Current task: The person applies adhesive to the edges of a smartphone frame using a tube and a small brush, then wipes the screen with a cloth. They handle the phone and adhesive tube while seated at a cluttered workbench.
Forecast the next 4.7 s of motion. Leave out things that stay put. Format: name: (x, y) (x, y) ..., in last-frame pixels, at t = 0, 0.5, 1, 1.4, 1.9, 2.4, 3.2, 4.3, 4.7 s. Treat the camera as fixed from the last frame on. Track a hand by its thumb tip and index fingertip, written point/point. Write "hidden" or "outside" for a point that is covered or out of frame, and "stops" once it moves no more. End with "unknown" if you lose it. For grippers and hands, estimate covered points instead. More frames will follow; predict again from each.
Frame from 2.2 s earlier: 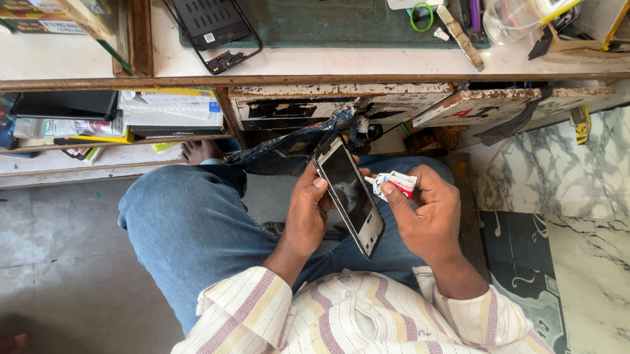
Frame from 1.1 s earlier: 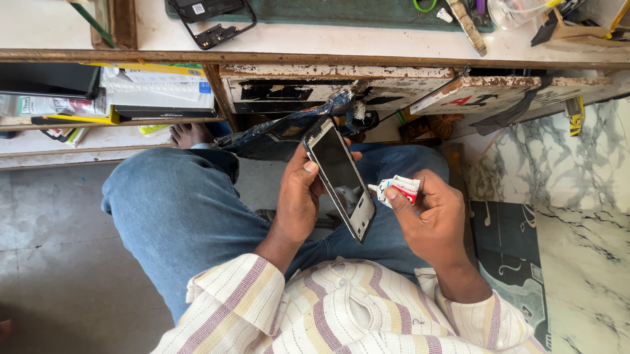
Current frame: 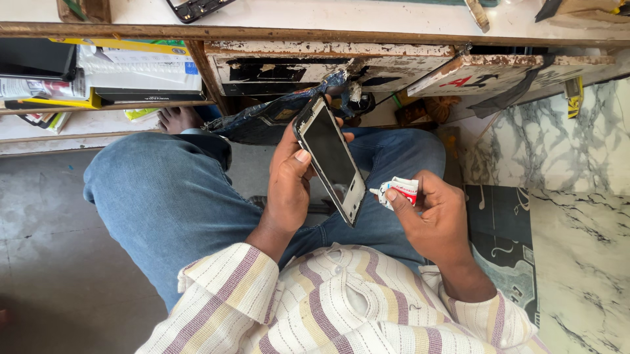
smartphone frame: (330, 160) (339, 166) (320, 154) (320, 139) (319, 147) (332, 171) (305, 158) stops
white and red adhesive tube: (398, 191) (395, 194) (429, 176) (402, 178) (417, 134) (387, 85) (330, 124) (303, 135) (298, 141)
left hand: (306, 152)/(322, 107) (326, 174)/(337, 109) (293, 148)/(312, 97) (278, 157)/(291, 76) (200, 166)/(299, 104) (256, 155)/(352, 144) (244, 146)/(326, 127) (242, 146)/(318, 118) (246, 151)/(317, 127)
right hand: (389, 193)/(398, 200) (386, 197)/(394, 203) (427, 178)/(422, 174) (417, 170)/(396, 167) (433, 122)/(412, 116) (402, 77)/(368, 68) (325, 138)/(325, 96) (292, 149)/(298, 125) (287, 153)/(292, 132)

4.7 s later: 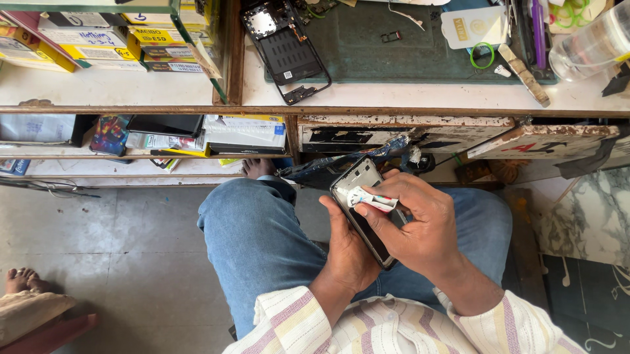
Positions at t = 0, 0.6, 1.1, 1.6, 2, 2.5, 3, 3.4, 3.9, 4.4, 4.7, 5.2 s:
white and red adhesive tube: (370, 199) (372, 198) (373, 196) (376, 195) (378, 193) (381, 190) (387, 187) (387, 185) (379, 191) (387, 184) (391, 183) (392, 181)
right hand: (359, 208)/(366, 191) (362, 206)/(368, 193) (362, 205)/(373, 199) (366, 203)/(377, 201) (369, 200)/(381, 199) (374, 198)/(383, 198) (379, 192)/(385, 192) (379, 191)/(385, 191) (373, 199)/(381, 197) (379, 190)/(384, 192) (382, 186)/(387, 188) (384, 184)/(388, 186)

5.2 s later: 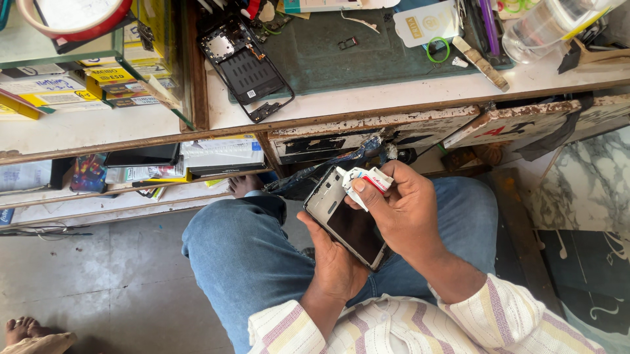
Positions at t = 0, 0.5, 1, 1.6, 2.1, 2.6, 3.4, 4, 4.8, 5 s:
white and red adhesive tube: (366, 182) (365, 182) (367, 188) (363, 194) (361, 194) (351, 205) (446, 152) (499, 137) (380, 185) (371, 188)
left hand: (299, 217)/(356, 187) (299, 216)/(357, 187) (302, 216)/(353, 190) (299, 212)/(360, 183) (302, 214)/(362, 183) (298, 213)/(358, 180) (288, 201)/(373, 177) (288, 202)/(370, 180) (295, 213)/(357, 191) (288, 215)/(353, 193)
right hand: (358, 186)/(363, 187) (358, 188)/(363, 185) (361, 194)/(362, 189) (359, 204)/(362, 196) (357, 205)/(360, 196) (347, 215)/(352, 208) (446, 154)/(449, 146) (499, 138)/(497, 139) (385, 200)/(390, 184) (387, 211)/(389, 187)

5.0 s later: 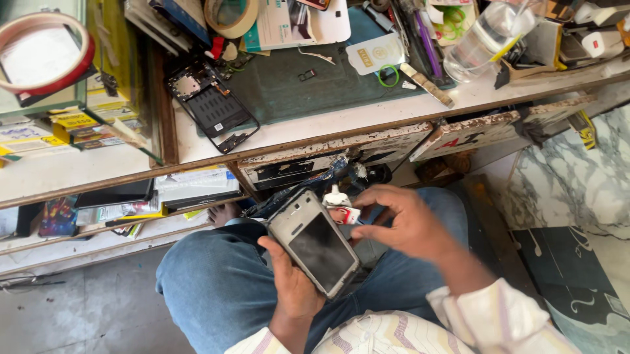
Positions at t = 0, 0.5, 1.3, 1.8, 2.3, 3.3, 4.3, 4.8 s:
smartphone frame: (313, 242) (316, 242) (328, 250) (334, 256) stops
white and red adhesive tube: (340, 206) (347, 213) (366, 226) (372, 233) stops
small white tube cap: (408, 86) (402, 121) (390, 183) (391, 191) stops
left hand: (262, 240)/(324, 212) (261, 236)/(336, 207) (275, 245)/(354, 221) (282, 248)/(358, 221) stops
right hand: (359, 227)/(358, 204) (401, 89)/(406, 80) (391, 186)/(380, 179) (394, 192)/(383, 189) (394, 192)/(382, 192) stops

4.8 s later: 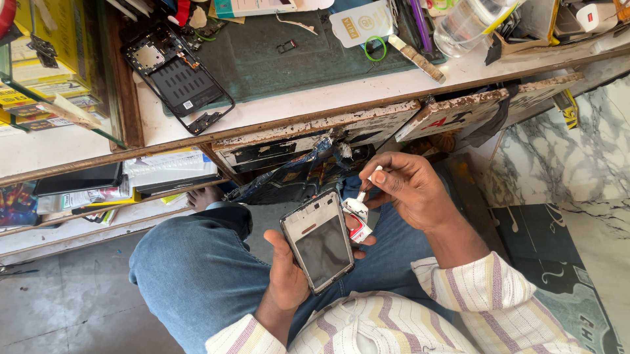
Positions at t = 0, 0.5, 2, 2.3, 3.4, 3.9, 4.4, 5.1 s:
smartphone frame: (317, 242) (317, 241) (324, 243) (325, 243) (303, 230) (327, 247) (338, 191) (283, 198)
white and red adhesive tube: (355, 218) (355, 219) (359, 224) (359, 224) outside stops
left hand: (263, 233)/(341, 205) (264, 234)/(341, 205) (273, 234)/(348, 213) (277, 229)/(348, 212) (243, 208)/(329, 195) (283, 183)/(354, 208) (294, 231)/(300, 158) (260, 212)/(267, 148)
right hand: (378, 175)/(365, 175) (378, 175)/(365, 176) (357, 196)/(368, 197) (363, 201)/(368, 197) (408, 45)/(400, 29) (360, 235)/(317, 239) (354, 237)/(385, 137) (365, 38)/(364, 44)

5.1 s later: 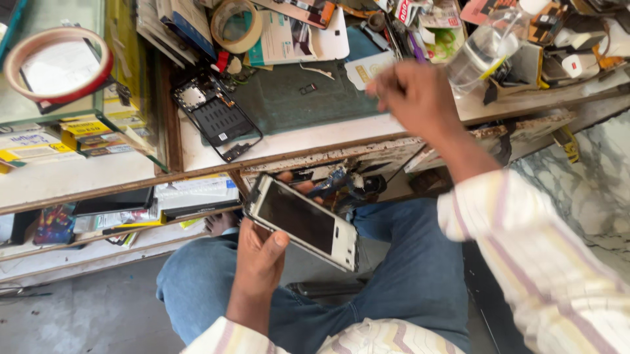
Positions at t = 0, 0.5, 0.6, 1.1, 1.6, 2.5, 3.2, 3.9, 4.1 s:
smartphone frame: (303, 223) (301, 234) (301, 233) (301, 236) (302, 232) (308, 228) (314, 232) (317, 236) (324, 239)
replacement phone screen: (300, 10) outside outside (285, 0) outside (467, 84) (422, 216) (369, 234) (361, 236)
left hand: (284, 235)/(289, 178) (285, 237)/(293, 189) (283, 235)/(292, 190) (283, 236)/(291, 194) (285, 231)/(293, 191) (298, 240)/(293, 186) (311, 257)/(301, 188) (316, 263)/(306, 190) (327, 259)/(316, 194)
right hand: (376, 85)/(375, 89) (288, 13)/outside (284, 28)/outside (289, 25)/outside outside (445, 134)/(453, 59) (423, 262)/(419, 175) (385, 289)/(375, 205) (368, 277)/(360, 205)

